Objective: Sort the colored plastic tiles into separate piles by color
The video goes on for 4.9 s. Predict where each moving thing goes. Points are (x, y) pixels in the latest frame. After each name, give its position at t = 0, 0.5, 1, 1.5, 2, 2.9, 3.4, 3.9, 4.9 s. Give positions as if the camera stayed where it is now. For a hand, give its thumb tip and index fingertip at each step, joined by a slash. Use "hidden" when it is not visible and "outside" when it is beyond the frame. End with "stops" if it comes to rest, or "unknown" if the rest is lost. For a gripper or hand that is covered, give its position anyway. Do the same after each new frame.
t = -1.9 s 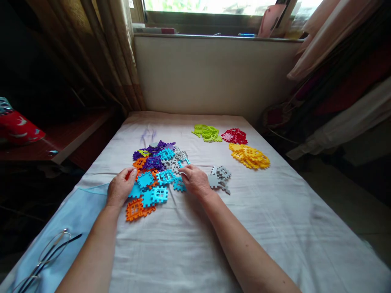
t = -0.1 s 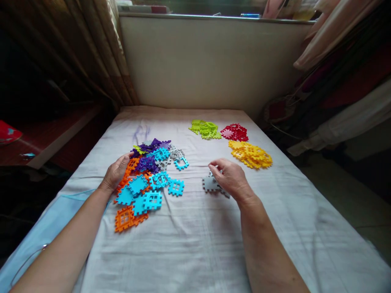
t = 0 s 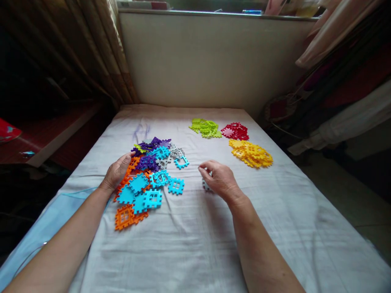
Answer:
gray plastic tile: hidden hidden hidden hidden hidden (175, 159) (176, 154) (175, 154) (215, 168)
left hand: (128, 157)/(134, 153) (131, 158)/(136, 156) (114, 161)/(123, 156) (131, 160)/(134, 154) (139, 164)/(141, 159) (147, 157)/(148, 154) (140, 154)/(141, 152) (145, 156)/(145, 153) (143, 156)/(144, 152)
right hand: (201, 169)/(198, 170) (184, 178)/(180, 178) (183, 178)/(179, 178) (178, 185)/(177, 180) (175, 192)/(176, 187) (183, 158)/(181, 156) (176, 159)/(178, 155) (173, 161)/(176, 156) (214, 166)/(212, 162)

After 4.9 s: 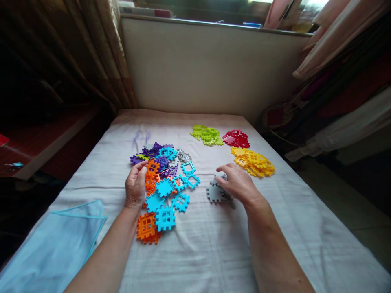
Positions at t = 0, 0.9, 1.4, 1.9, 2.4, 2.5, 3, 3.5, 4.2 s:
pile of gray tiles: (218, 192) (218, 192) (218, 192) (218, 192) (218, 192) (218, 192) (216, 182) (211, 155) (210, 154)
gray plastic tile: (183, 156) (182, 154) (182, 154) (202, 159) (213, 166) (215, 170) hidden hidden hidden
light blue plastic tile: hidden hidden hidden (193, 158) (188, 166) (188, 166) (188, 166) (188, 166) (183, 166)
right hand: (219, 177)/(217, 172) (180, 159)/(182, 153) (182, 157)/(184, 153) (207, 163)/(207, 162) (218, 170)/(217, 167) (221, 174)/(220, 171) (209, 193)/(211, 175) (205, 158)/(208, 149) (188, 166)/(181, 160)

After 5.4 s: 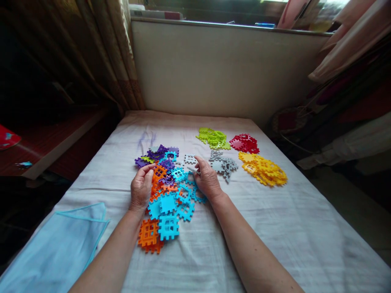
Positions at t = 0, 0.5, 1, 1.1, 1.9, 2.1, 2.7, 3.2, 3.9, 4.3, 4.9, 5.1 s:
gray plastic tile: (192, 168) (218, 152) (217, 155) hidden hidden hidden hidden hidden hidden hidden hidden hidden
gray window tile: (190, 159) (190, 159) (190, 159) (190, 159) (189, 162) (190, 164) (225, 158) hidden hidden hidden hidden hidden
gray plastic tile: hidden hidden hidden hidden hidden hidden hidden hidden (179, 167) (182, 166) (214, 161) hidden
left hand: (152, 170)/(154, 166) (152, 170)/(154, 166) (152, 170)/(154, 166) (152, 170)/(154, 166) (152, 170)/(154, 166) (153, 170)/(154, 166) (153, 170)/(154, 166) (152, 170)/(154, 167) (142, 169)/(144, 165) (143, 169)/(146, 165) (145, 169)/(146, 165) (139, 168)/(141, 165)
right hand: (197, 173)/(192, 158) (225, 159)/(219, 151) (218, 164)/(218, 156) (213, 163)/(212, 156) (190, 165)/(189, 161) (189, 166)/(190, 163) (218, 162)/(221, 158) (207, 166)/(203, 164) (186, 171)/(183, 163) (183, 171)/(181, 162) (205, 171)/(205, 163) (171, 237)/(169, 199)

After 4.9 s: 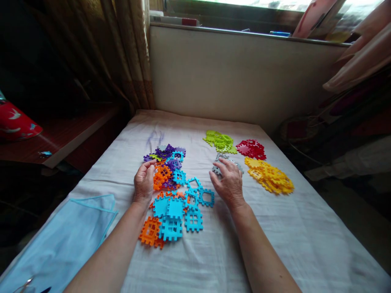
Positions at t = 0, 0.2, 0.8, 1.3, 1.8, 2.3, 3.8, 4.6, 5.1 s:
heap of blue, purple and orange tiles: (172, 190) (169, 191) (171, 171) (173, 169) (172, 168) (172, 168) (172, 168) (168, 172) (165, 180)
gray plastic tile: hidden hidden hidden (182, 193) (181, 189) (181, 190) (234, 182) hidden hidden
light blue window tile: (194, 220) (194, 220) (194, 220) (194, 220) (194, 220) (194, 220) (177, 193) hidden hidden
left hand: (153, 165)/(155, 162) (148, 164)/(149, 162) (149, 165)/(154, 159) (168, 176)/(169, 167) (165, 172)/(167, 167) (165, 172)/(166, 166) (141, 162)/(145, 158) (124, 161)/(135, 155) (125, 160)/(135, 154)
right hand: (211, 172)/(212, 165) (176, 232)/(175, 196) (163, 187)/(164, 171) (194, 195)/(189, 196) (188, 196)/(184, 189) (185, 197)/(184, 192) (179, 201)/(183, 180) (150, 151)/(156, 142) (161, 173)/(160, 169)

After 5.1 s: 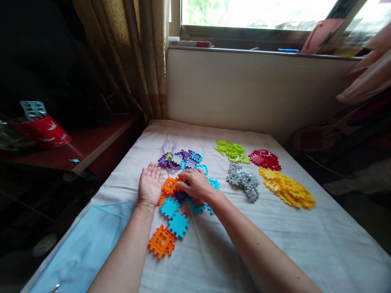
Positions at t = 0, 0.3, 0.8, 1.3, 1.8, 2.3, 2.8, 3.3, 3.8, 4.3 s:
pile of gray tiles: (243, 180) (243, 180) (243, 180) (243, 180) (243, 180) (243, 180) (243, 180) (240, 175) (225, 170) (199, 155)
heap of blue, purple and orange tiles: (182, 189) (183, 189) (183, 189) (183, 189) (183, 189) (177, 193) (183, 208) (189, 210) stops
gray plastic tile: (177, 160) (177, 161) (182, 155) (236, 166) hidden hidden hidden hidden hidden hidden
left hand: (144, 168)/(153, 162) (145, 167)/(153, 162) (146, 167)/(155, 162) (146, 167)/(155, 163) (145, 168)/(154, 162) (144, 168)/(147, 160) (153, 168)/(154, 163) (169, 173)/(169, 170) stops
right hand: (177, 181)/(176, 177) (176, 164)/(177, 156) (185, 155)/(183, 156) (238, 171)/(231, 169) (207, 159)/(205, 152) (164, 161)/(170, 158) (175, 178)/(174, 169) (231, 178)/(237, 166) (223, 172)/(229, 164) (200, 155)/(204, 148)

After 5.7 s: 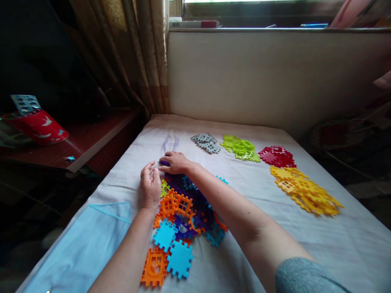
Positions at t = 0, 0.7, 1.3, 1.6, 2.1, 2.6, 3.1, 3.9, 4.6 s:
purple plastic tile: (165, 162) (199, 178) stops
light blue plastic tile: hidden (239, 196) (244, 193) (244, 192) (259, 188) (274, 192) stops
light blue plastic tile: hidden hidden hidden hidden (252, 196) (252, 196) (239, 194) (262, 188) (260, 189)
left hand: (155, 169)/(155, 163) (175, 165)/(180, 167) (151, 177)/(163, 173) (151, 175)/(160, 170) (152, 174)/(161, 169) stops
right hand: (158, 169)/(158, 162) (249, 188)/(240, 183) (241, 197)/(241, 186) (239, 196)/(239, 186) (255, 192)/(258, 187) (240, 194)/(237, 192) (226, 198)/(223, 194) (265, 186)/(259, 181) (267, 186)/(261, 184)

